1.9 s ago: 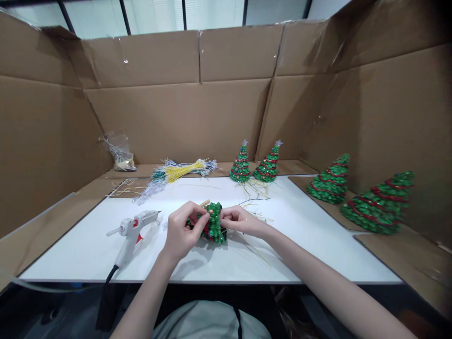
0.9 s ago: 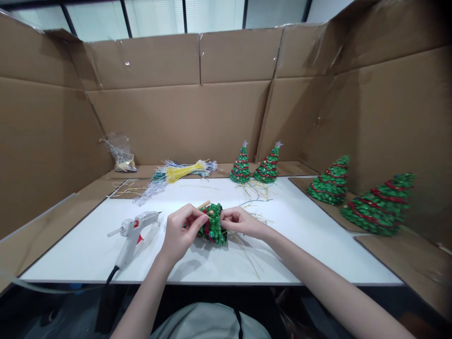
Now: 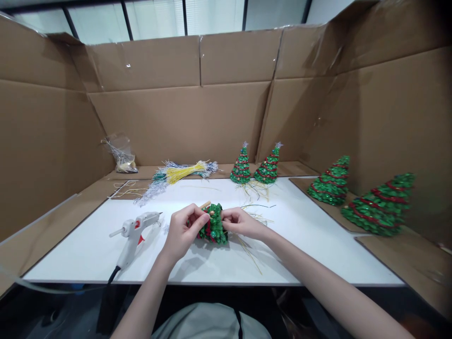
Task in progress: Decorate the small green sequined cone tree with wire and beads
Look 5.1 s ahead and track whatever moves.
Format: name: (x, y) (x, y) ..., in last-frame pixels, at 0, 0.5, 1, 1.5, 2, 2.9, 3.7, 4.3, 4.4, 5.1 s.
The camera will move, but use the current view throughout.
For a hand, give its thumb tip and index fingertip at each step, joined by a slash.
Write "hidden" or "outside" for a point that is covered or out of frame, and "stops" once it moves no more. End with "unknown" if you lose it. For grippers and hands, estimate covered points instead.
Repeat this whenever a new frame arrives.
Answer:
left hand: (208, 215)/(204, 224) (208, 215)/(203, 224) (207, 214)/(203, 223) (202, 217)/(204, 221) (203, 221)/(204, 225) (205, 213)/(203, 220) (206, 213)/(202, 221) (206, 214)/(202, 222) (206, 215)/(203, 222) (209, 229)/(211, 224)

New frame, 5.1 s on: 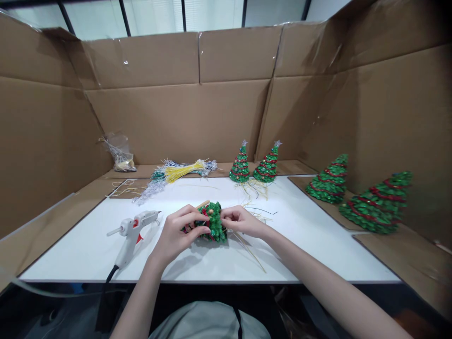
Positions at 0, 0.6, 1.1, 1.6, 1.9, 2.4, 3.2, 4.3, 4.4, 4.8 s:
left hand: (208, 227)/(210, 223) (207, 217)/(207, 222) (207, 221)/(210, 220) stops

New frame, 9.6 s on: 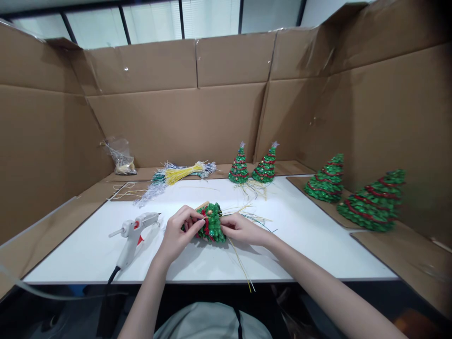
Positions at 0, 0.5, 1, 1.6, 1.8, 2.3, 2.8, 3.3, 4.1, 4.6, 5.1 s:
right hand: (220, 230)/(230, 235) (220, 229)/(230, 234) (220, 229)/(230, 234) (220, 229)/(230, 234) (220, 229)/(230, 234) (220, 229)/(230, 234) (220, 229)/(230, 234) (219, 230)/(228, 236) (217, 230)/(222, 239) stops

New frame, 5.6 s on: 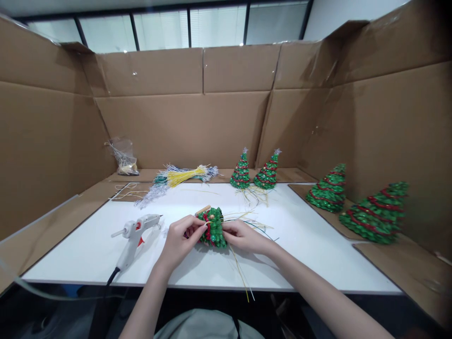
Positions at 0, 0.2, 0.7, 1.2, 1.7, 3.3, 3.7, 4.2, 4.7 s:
right hand: (220, 234)/(221, 243) (220, 234)/(221, 243) (220, 234)/(220, 243) (220, 235)/(221, 244) (221, 236)/(221, 244) (221, 236)/(219, 244) (221, 236)/(221, 244) (220, 234)/(220, 243) (222, 229)/(231, 240)

